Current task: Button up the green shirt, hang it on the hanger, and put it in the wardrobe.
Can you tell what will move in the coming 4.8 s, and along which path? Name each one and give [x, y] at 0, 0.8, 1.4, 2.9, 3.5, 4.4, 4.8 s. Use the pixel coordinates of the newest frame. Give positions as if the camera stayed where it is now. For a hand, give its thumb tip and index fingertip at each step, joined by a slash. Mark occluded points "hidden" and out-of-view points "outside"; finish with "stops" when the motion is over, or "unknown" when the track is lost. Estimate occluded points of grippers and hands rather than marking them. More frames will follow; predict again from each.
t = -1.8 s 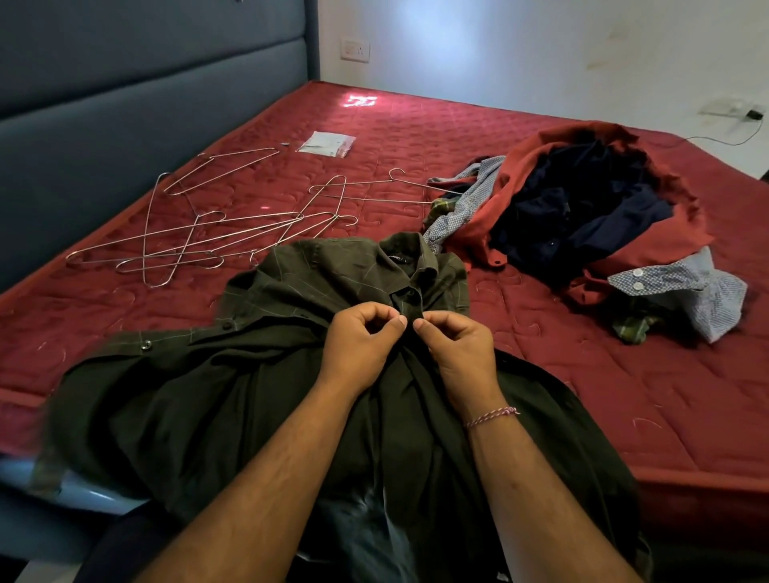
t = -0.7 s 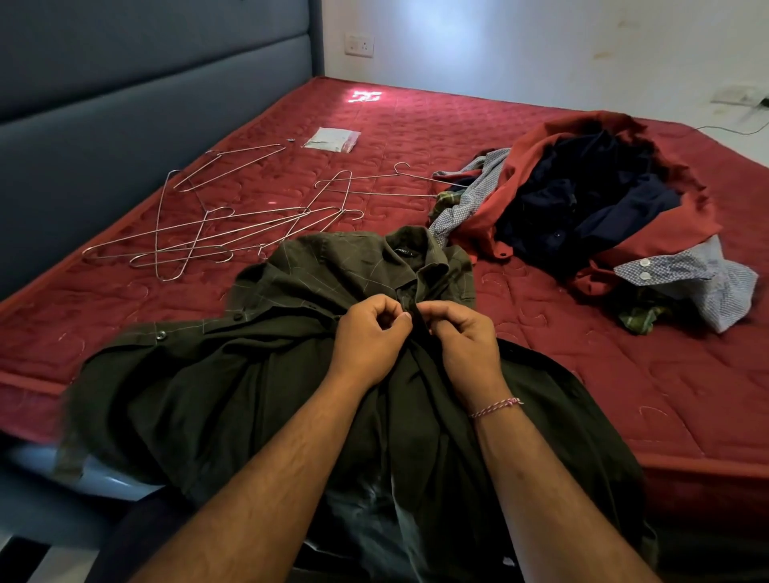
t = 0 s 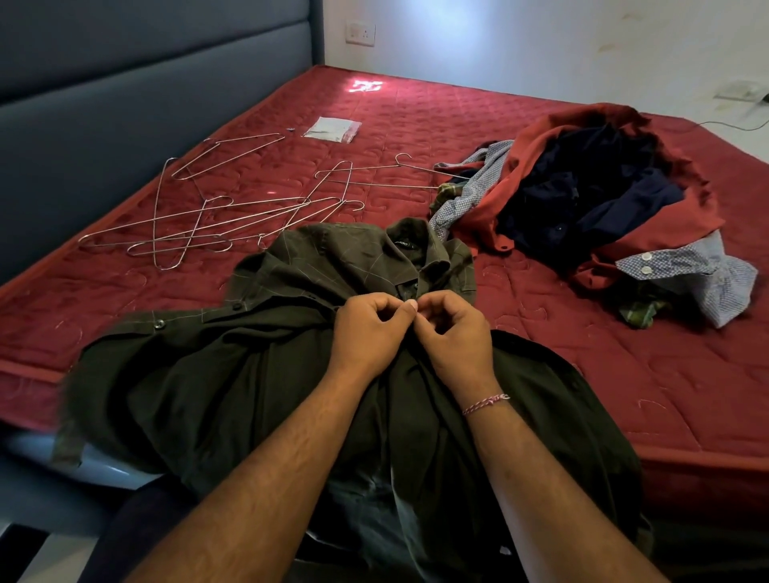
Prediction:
dark green checked shirt: [390, 394] [389, 398] [384, 399] [360, 386] [389, 399] [389, 410] [389, 412]
left hand: [410, 301]/[414, 307] [411, 303]/[414, 310] [409, 310]/[413, 324] [355, 235]/[367, 230] [409, 327]/[420, 328] [411, 336]/[410, 337] [416, 341]/[414, 344]
right hand: [412, 312]/[416, 308] [419, 314]/[422, 320] [419, 320]/[424, 313] [451, 301]/[458, 307] [436, 332]/[443, 341] [427, 342]/[437, 324] [432, 340]/[448, 329]

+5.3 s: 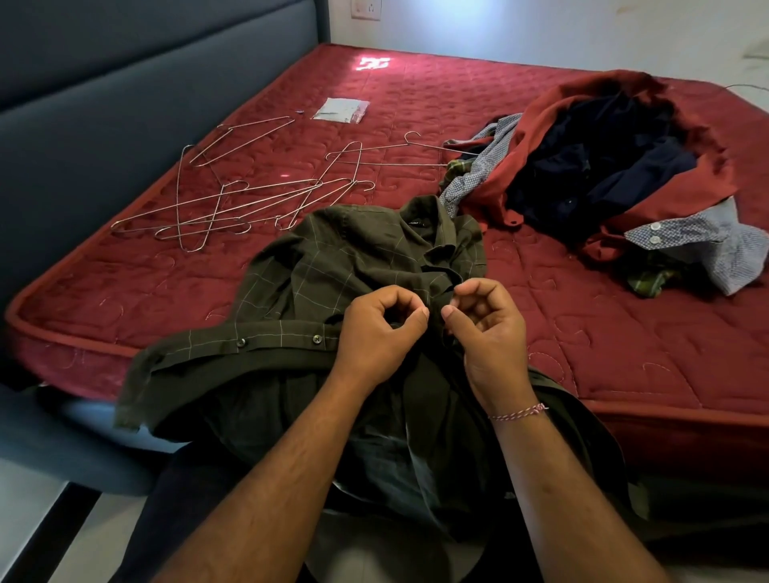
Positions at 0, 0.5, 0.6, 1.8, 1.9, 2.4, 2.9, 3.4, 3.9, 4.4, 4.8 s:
dark green checked shirt: [402, 375] [404, 376] [403, 376] [399, 377] [397, 377] [400, 379] [401, 374] [380, 370] [418, 320] [387, 353] [472, 215]
left hand: [422, 310]/[424, 312] [423, 314]/[423, 318] [421, 313]/[422, 317] [419, 303]/[425, 311] [418, 300]/[424, 307] [422, 304]/[428, 311] [413, 297]/[417, 296] [362, 292]/[366, 289] [374, 173]/[367, 167] [366, 253]/[376, 242] outside
right hand: [443, 310]/[454, 293] [438, 314]/[452, 292] [443, 313]/[451, 291] [424, 318]/[439, 302] [425, 313]/[435, 304] [434, 312]/[433, 310] [447, 310]/[446, 313] [487, 312]/[485, 317] [530, 164]/[550, 167] [443, 265]/[459, 269] outside

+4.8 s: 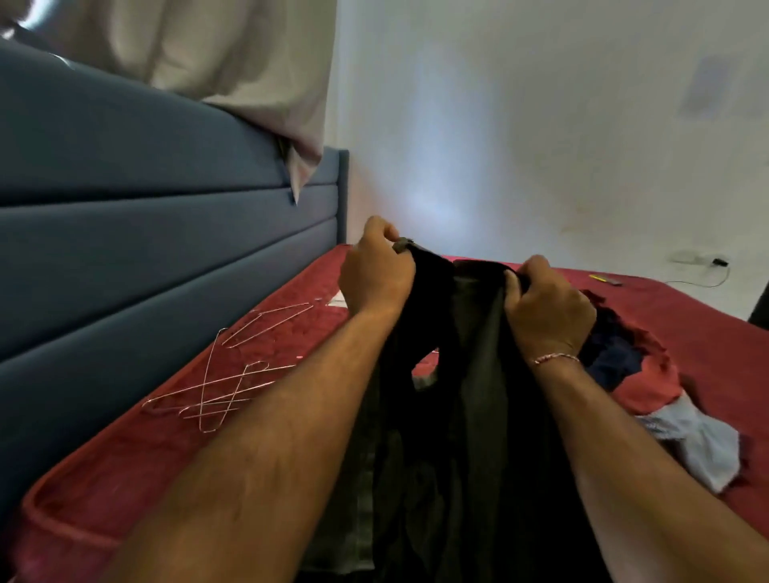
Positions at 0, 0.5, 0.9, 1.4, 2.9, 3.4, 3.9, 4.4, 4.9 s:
dark green checked shirt: [457, 421] [397, 546] [406, 568] [395, 569] [390, 564] stops
left hand: [396, 252]/[397, 243] [389, 472]/[393, 465] [422, 500]/[422, 504] [414, 501]/[412, 510] [412, 485]/[415, 493] [413, 486]/[415, 494] [411, 484]/[419, 489] stops
right hand: [510, 272]/[527, 281] [449, 495]/[448, 506] [456, 509]/[452, 526] [419, 507]/[422, 501] [424, 488]/[424, 483] [445, 495]/[425, 482] [424, 492]/[421, 482] [421, 494]/[421, 479] [417, 498]/[422, 485]

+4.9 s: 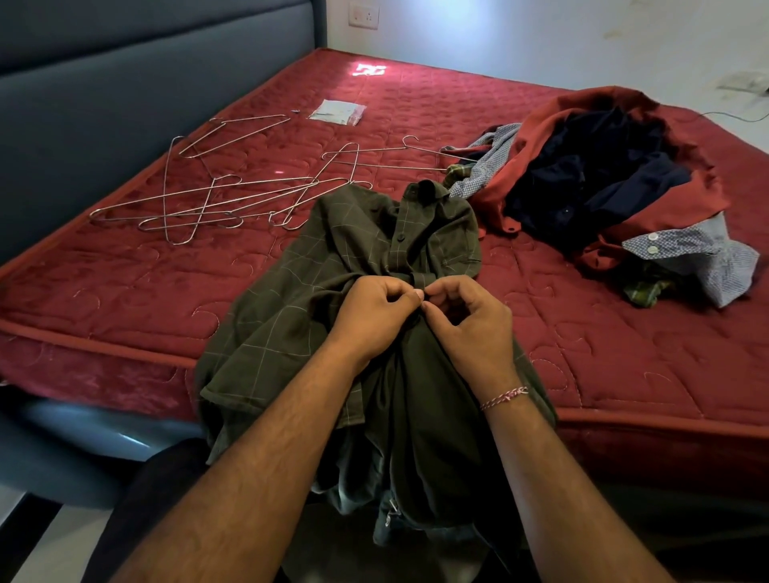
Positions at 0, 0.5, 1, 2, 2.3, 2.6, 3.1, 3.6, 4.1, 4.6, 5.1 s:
dark green checked shirt: [390, 363] [389, 365] [388, 366] [429, 308] [461, 194] [398, 326] [396, 370] [394, 372] [398, 361] [404, 360] [405, 363]
left hand: [418, 291]/[428, 300] [414, 290]/[422, 302] [416, 294]/[420, 307] [403, 183]/[388, 194] outside [398, 242]/[388, 265] [402, 303]/[401, 321] [395, 305]/[411, 311] [384, 244]/[381, 252] [404, 292]/[405, 292] [390, 292]/[387, 294]
right hand: [423, 303]/[429, 290] [427, 300]/[430, 295] [430, 301]/[433, 302] [527, 200]/[528, 204] outside [427, 268]/[425, 276] [429, 325]/[430, 324] [422, 324]/[424, 315] [441, 257]/[450, 256] [421, 293]/[424, 297] [414, 299]/[423, 305]

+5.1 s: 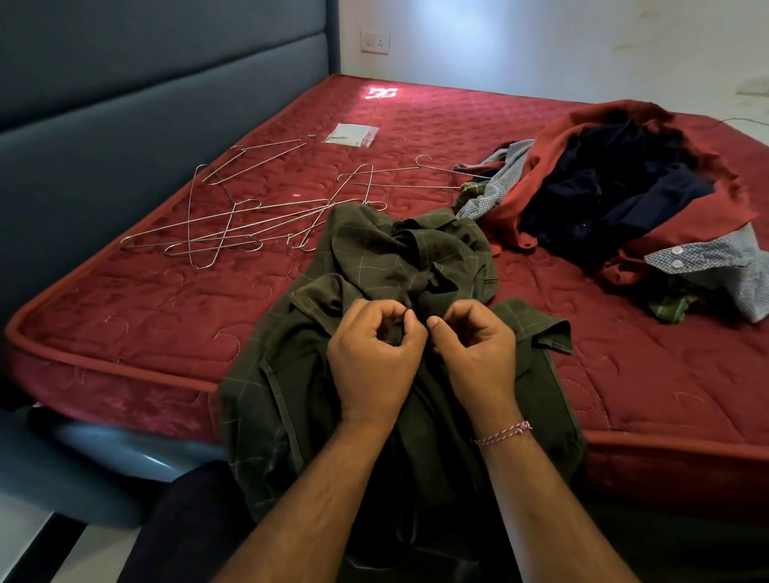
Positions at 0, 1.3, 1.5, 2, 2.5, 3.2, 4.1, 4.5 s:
dark green checked shirt: [423, 385] [420, 391] [419, 393] [417, 396] [402, 395] [403, 396] [411, 409] [417, 396]
left hand: [407, 313]/[403, 316] [411, 315]/[412, 313] [413, 317]/[416, 312] [413, 312]/[419, 314] [404, 316]/[416, 319] [405, 317]/[416, 320] [401, 379]/[390, 351] [376, 302]/[367, 303]
right hand: [431, 320]/[440, 326] [424, 323]/[426, 313] [423, 323]/[427, 313] [415, 324]/[421, 316] [412, 331]/[416, 310] [422, 324]/[418, 316] [412, 355]/[427, 338] [483, 286]/[490, 292]

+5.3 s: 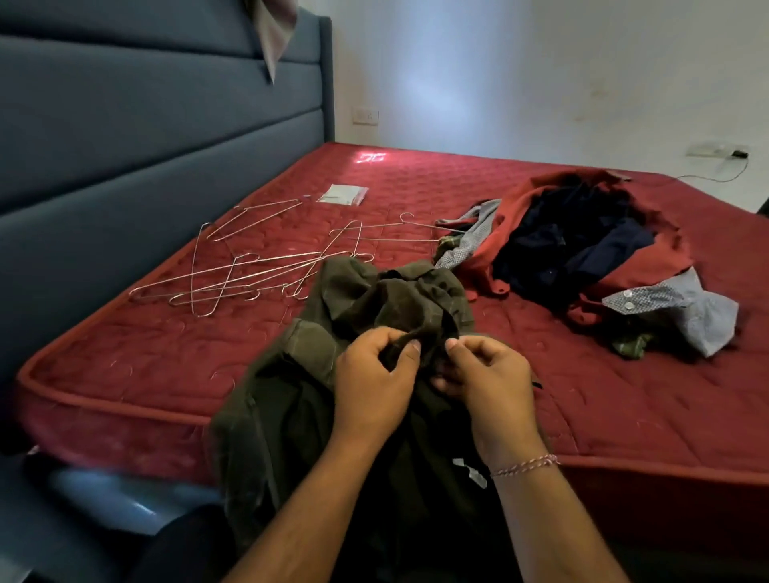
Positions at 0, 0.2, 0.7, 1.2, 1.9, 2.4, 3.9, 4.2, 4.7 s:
dark green checked shirt: [418, 421] [411, 422] [400, 386] [397, 399] [400, 404] [398, 406] [392, 419] stops
left hand: [416, 341]/[418, 342] [415, 337]/[412, 343] [407, 308]/[405, 313] [413, 327]/[412, 320] [409, 327]/[405, 324] [404, 326]/[399, 322] [401, 331]/[406, 336] [399, 330]/[405, 334] [401, 333]/[410, 343]
right hand: [446, 345]/[441, 350] [432, 346]/[430, 347] [427, 314]/[423, 310] [427, 329]/[425, 329] [414, 334]/[418, 329] [415, 334]/[416, 331] [407, 338]/[411, 342] [409, 340]/[411, 343] [411, 343]/[413, 346]

